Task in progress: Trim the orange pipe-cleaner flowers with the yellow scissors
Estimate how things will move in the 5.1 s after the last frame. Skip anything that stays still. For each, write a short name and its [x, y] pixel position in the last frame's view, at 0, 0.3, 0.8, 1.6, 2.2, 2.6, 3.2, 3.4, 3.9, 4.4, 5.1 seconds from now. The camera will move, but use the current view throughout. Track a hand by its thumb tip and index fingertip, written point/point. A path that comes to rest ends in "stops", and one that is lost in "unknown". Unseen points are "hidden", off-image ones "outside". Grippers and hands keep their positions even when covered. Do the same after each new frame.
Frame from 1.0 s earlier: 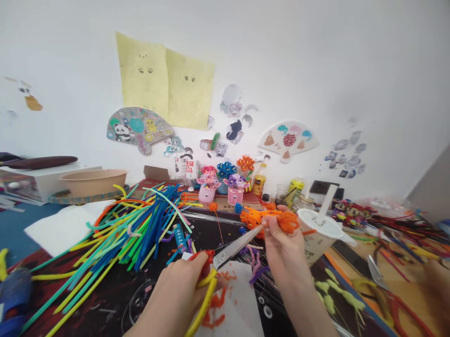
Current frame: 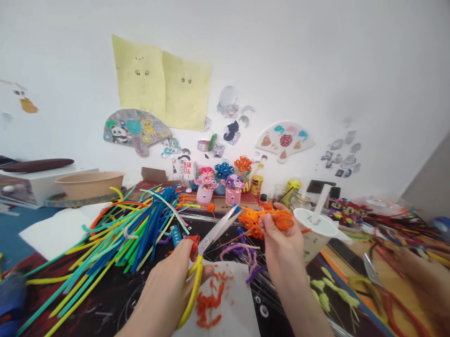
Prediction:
yellow and red handled scissors: [202, 247] [211, 255] [214, 259] [215, 261] [215, 262] [207, 250] [204, 249] [205, 248] [213, 257] stops
orange pipe-cleaner flower: [281, 220] [284, 223] [283, 224] [284, 224] [283, 224] [278, 219] [279, 215] [275, 208] stops
left hand: [198, 266]/[196, 263] [207, 276]/[203, 271] [212, 278]/[204, 274] [211, 279]/[203, 276] [211, 277]/[204, 285] [204, 268]/[196, 273] [204, 266]/[197, 259] [204, 266]/[195, 263] [209, 278]/[201, 269] [210, 279]/[203, 271] [212, 277]/[206, 272]
right hand: [266, 214]/[276, 207] [268, 214]/[281, 208] [267, 217]/[278, 210] [268, 216]/[278, 211] [268, 217]/[278, 212] [263, 214]/[272, 208] [263, 215]/[268, 210] [263, 213]/[267, 212] [265, 214]/[271, 214] stops

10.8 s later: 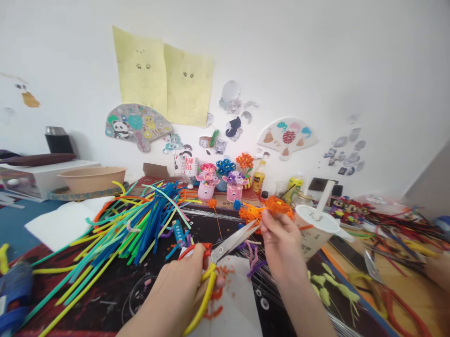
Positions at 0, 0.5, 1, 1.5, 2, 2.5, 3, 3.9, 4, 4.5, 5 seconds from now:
yellow and red handled scissors: [215, 255] [217, 256] [216, 257] [216, 257] [216, 258] [217, 259] [217, 257] [214, 253] [213, 250] [208, 247] [212, 251]
left hand: [208, 272]/[206, 262] [209, 273]/[206, 272] [214, 274]/[207, 272] [212, 274]/[209, 272] [211, 272]/[207, 273] [212, 275]/[208, 281] [215, 271]/[206, 282] [207, 277]/[208, 271] [205, 274]/[204, 266] [211, 258]/[192, 269] [205, 264]/[196, 259]
right hand: [264, 212]/[270, 214] [265, 213]/[270, 215] [264, 212]/[269, 213] [264, 212]/[269, 214] [264, 213]/[269, 215] [264, 212]/[270, 214] [265, 212]/[271, 214] [266, 210]/[272, 212] [268, 210]/[273, 213] [266, 211]/[272, 210] [273, 208]/[281, 211]

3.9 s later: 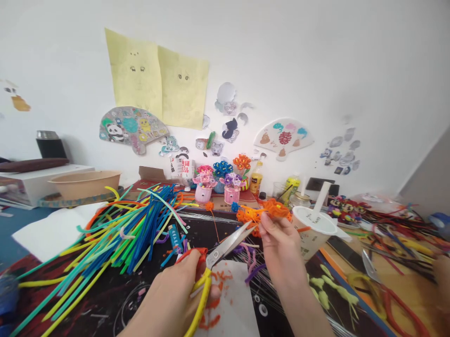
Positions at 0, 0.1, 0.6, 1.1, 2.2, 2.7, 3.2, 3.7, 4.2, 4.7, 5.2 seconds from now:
yellow and red handled scissors: [211, 259] [210, 256] [205, 253] [208, 257] hidden [206, 226] [203, 229] [200, 228] [195, 225] [194, 227] [200, 237]
orange pipe-cleaner flower: [276, 210] [277, 210] [276, 211] [283, 209] [249, 221] [227, 220] [228, 226] [234, 227] [226, 231] [246, 189] [254, 197]
left hand: [204, 285]/[205, 278] [201, 282]/[201, 273] [208, 265]/[188, 277] [201, 272]/[192, 267] unknown
right hand: [263, 214]/[269, 216] [264, 214]/[270, 216] [263, 216]/[268, 214] [270, 212]/[278, 214] [232, 224]/[237, 225] [214, 227]/[217, 222] [220, 231]/[219, 220] [225, 234]/[228, 226] [226, 229]/[227, 220] [247, 192]/[243, 180] [257, 199]/[252, 188]

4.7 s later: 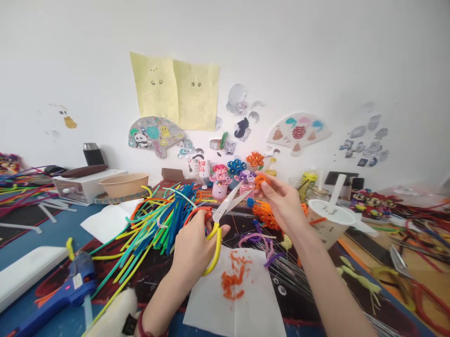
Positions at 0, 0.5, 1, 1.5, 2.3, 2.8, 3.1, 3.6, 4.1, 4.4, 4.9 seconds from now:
yellow and red handled scissors: [217, 216] [223, 225] [224, 225] [224, 226] [221, 228] [219, 227] [220, 228] [220, 228] [220, 229] [221, 229] [216, 230]
orange pipe-cleaner flower: [262, 183] [269, 189] [269, 189] [269, 190] [265, 195] [263, 197] [263, 197] [264, 196] [265, 197] [267, 201] [262, 202]
left hand: [222, 227]/[212, 226] [230, 235]/[213, 238] [232, 236]/[213, 240] [230, 237]/[210, 244] [222, 236]/[211, 235] [215, 236]/[207, 233] [215, 236]/[208, 235] [216, 237]/[209, 232] [215, 238]/[208, 235] [221, 237]/[210, 235] [214, 237]/[207, 236]
right hand: [262, 184]/[258, 175] [272, 190]/[267, 181] [273, 190]/[267, 181] [271, 191]/[265, 183] [267, 196]/[263, 187] [265, 199]/[260, 188] [265, 200]/[260, 188] [267, 199]/[260, 187] [266, 198]/[261, 188] [268, 201]/[264, 191] [264, 202]/[260, 194]

